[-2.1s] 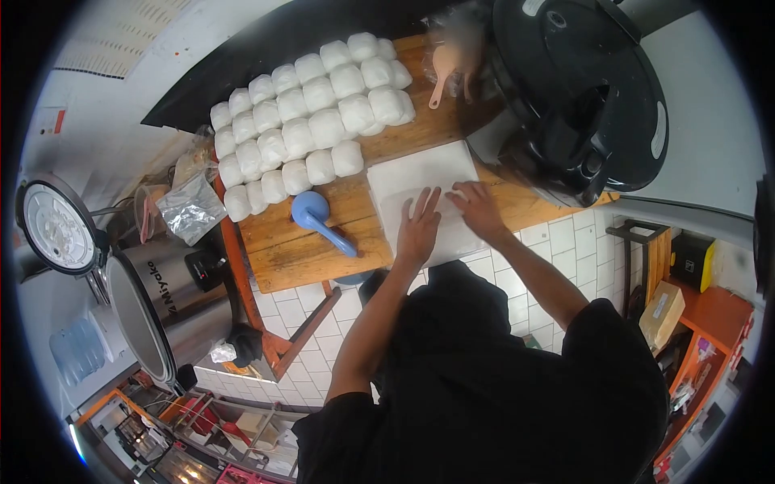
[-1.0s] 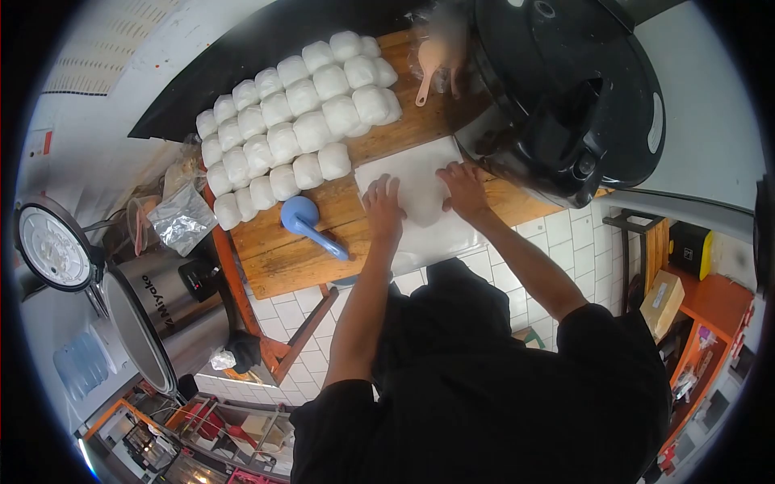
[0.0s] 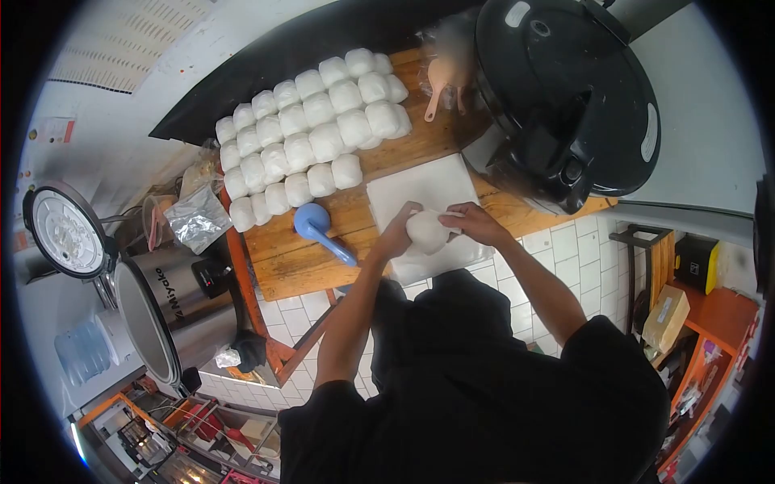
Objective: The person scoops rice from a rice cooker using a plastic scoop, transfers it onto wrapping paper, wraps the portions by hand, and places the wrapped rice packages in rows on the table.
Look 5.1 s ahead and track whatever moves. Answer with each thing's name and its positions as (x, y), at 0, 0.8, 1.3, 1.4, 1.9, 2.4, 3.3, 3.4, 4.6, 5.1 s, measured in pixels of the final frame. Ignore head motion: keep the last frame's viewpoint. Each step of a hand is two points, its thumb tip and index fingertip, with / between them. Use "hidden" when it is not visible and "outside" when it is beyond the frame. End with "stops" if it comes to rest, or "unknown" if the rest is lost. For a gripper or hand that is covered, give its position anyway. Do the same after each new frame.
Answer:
blue plastic rice scoop: (318, 229) (318, 229) (318, 229) (318, 229) (318, 229) (310, 222) (151, 316) (156, 316) (179, 329) (196, 338)
white paper rice wrapper: (427, 230) (399, 242) (309, 261) (290, 244) (258, 200) stops
left hand: (418, 228)/(424, 217) (394, 255)/(375, 212) (319, 322)/(284, 290) (321, 338)/(290, 314) (314, 380)/(286, 365) (254, 369)/(246, 358) (176, 403)/(180, 400) (174, 403)/(178, 401) (176, 397)/(180, 398) (178, 398)/(183, 399)
right hand: (443, 222)/(440, 218) (398, 228)/(385, 232) (305, 254)/(301, 258) (288, 231)/(283, 231) (250, 197)/(266, 186) (286, 240)/(296, 219) (136, 322)/(134, 318) (142, 320)/(140, 317) (153, 333)/(157, 328) (172, 336)/(174, 332)

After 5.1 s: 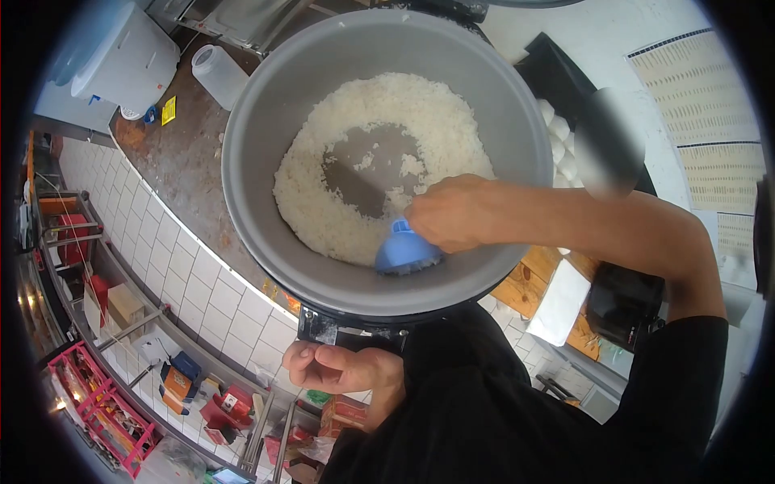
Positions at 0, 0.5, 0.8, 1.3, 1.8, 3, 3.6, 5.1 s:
blue plastic rice scoop: (407, 248) (423, 218) (571, 261) (568, 325) (561, 305) (549, 285) (534, 258) (534, 258)
left hand: (318, 349)/(311, 349) (314, 344)/(306, 344) (301, 347)/(297, 341) (556, 302)/(566, 293) (545, 323)/(567, 291) (526, 337)/(534, 328) (546, 319)/(546, 318) (559, 324)/(560, 319)
right hand: (444, 233)/(444, 228) (508, 220)/(487, 226) (602, 299)/(600, 300) (575, 337)/(577, 328) (565, 317)/(578, 302) (560, 302)/(570, 286) (571, 329)/(572, 324) (567, 334)/(570, 329)

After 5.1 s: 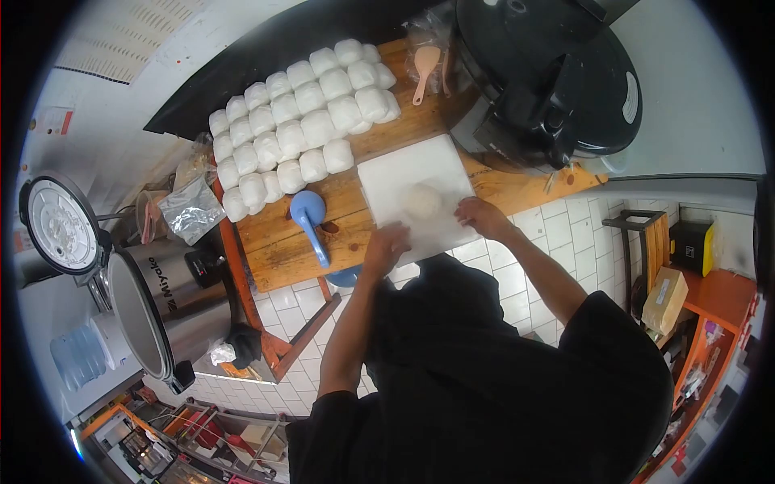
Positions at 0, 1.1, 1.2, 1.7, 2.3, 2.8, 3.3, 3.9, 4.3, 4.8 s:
left hand: (407, 238)/(402, 232) (421, 229)/(426, 205) (422, 228)/(426, 203) (420, 225)/(425, 200) (423, 207)/(425, 193) (414, 205)/(418, 197) (418, 219)/(420, 201) (424, 222)/(428, 197) (397, 215)/(399, 203) (405, 221)/(404, 200)
right hand: (463, 222)/(459, 215) (465, 202)/(471, 185) (463, 206)/(470, 189) (443, 178)/(443, 147) (418, 156)/(413, 151) (446, 206)/(431, 198) (462, 183)/(458, 172) (450, 208)/(445, 196) (445, 200)/(445, 189) (448, 206)/(444, 198)

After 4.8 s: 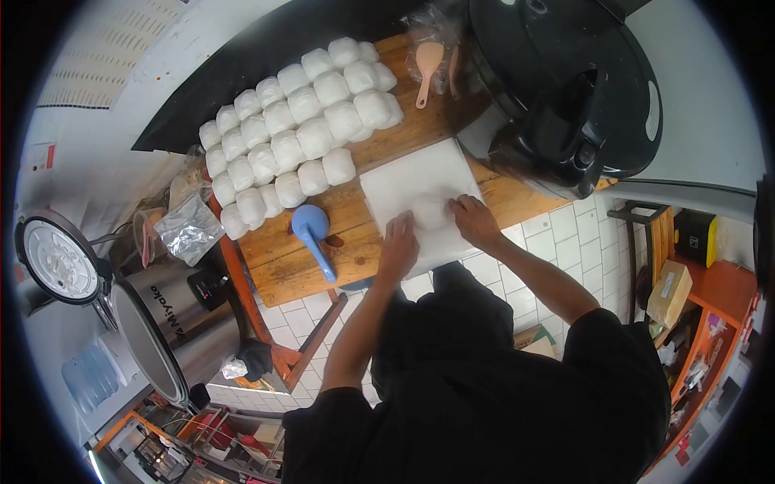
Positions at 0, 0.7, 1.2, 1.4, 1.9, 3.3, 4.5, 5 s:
blue plastic rice scoop: (311, 232) (311, 232) (311, 232) (311, 232) (311, 232) (284, 233) (174, 350) (182, 335)
white paper rice wrapper: (430, 214) (433, 242) (370, 247) (341, 254) (285, 255) (240, 221) hidden hidden
left hand: (413, 234)/(412, 214) (435, 250)/(436, 228) (387, 258)/(365, 220) (362, 270)/(332, 231) (286, 289)/(262, 263) (203, 425)/(198, 425) (183, 416)/(185, 418) (186, 415)/(185, 417)
right hand: (457, 216)/(453, 209) (439, 226)/(438, 233) (374, 235)/(368, 214) (352, 230)/(344, 226) (292, 239)/(289, 234) (286, 251)/(289, 234) (159, 349)/(161, 344) (166, 332)/(169, 324)

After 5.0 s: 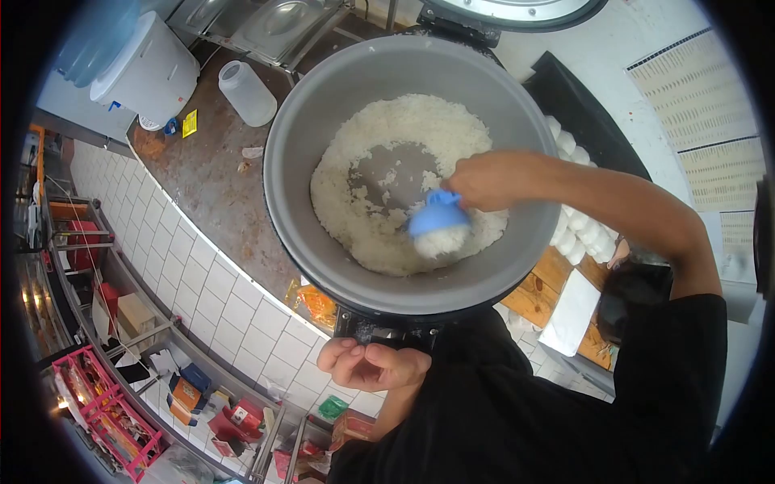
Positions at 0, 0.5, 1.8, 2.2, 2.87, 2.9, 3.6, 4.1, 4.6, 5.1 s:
blue plastic rice scoop: (440, 217) (423, 180) (408, 147) (433, 236) (428, 212) (428, 210) (461, 257) (441, 216) (619, 234) (574, 337)
left hand: (367, 345)/(351, 347) (368, 345)/(354, 347) (367, 342)/(357, 347) (364, 342)/(355, 347) (367, 343)/(356, 347) (367, 343)/(357, 347) (365, 343)/(355, 348) (373, 339)/(363, 342) (352, 342)/(340, 341) (547, 309)/(551, 310)
right hand: (467, 200)/(456, 191) (457, 177)/(461, 174) (424, 134)/(412, 125) (448, 225)/(442, 221) (465, 196)/(429, 180) (465, 195)/(429, 180) (495, 241)/(458, 225) (494, 207)/(453, 204) (624, 265)/(613, 253) (577, 350)/(581, 337)

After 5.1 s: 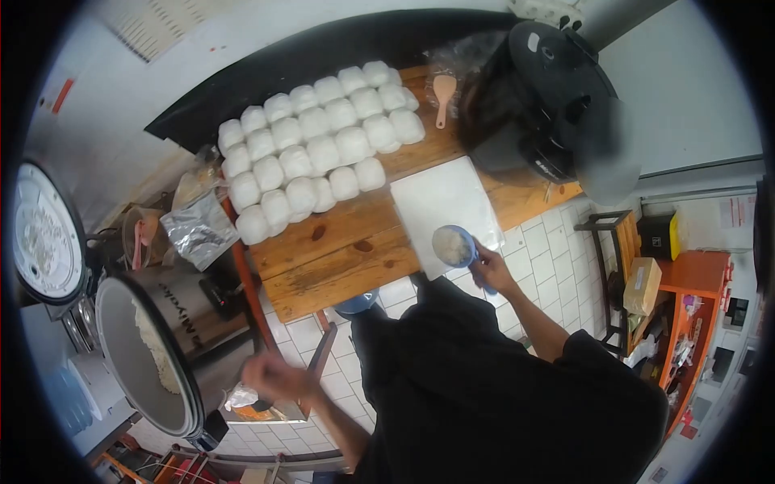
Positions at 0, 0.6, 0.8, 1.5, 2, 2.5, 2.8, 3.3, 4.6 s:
blue plastic rice scoop: (458, 248) (453, 222) (451, 220) (450, 218) (452, 217) (356, 238) (353, 231) stops
left hand: (268, 354)/(262, 358) (450, 258)/(424, 213) (449, 255)/(424, 209) (448, 259)/(423, 210) (450, 254)/(421, 209) (428, 273)/(425, 264) (441, 253)/(438, 246) (435, 239)/(431, 241) (430, 240)/(428, 232)
right hand: (470, 262)/(468, 239) (464, 231)/(451, 211) (462, 230)/(449, 213) (456, 232)/(457, 205) (460, 223)/(458, 200) (373, 246)/(363, 228) (460, 223)/(456, 219) (484, 234)/(482, 231) (488, 210)/(487, 204)

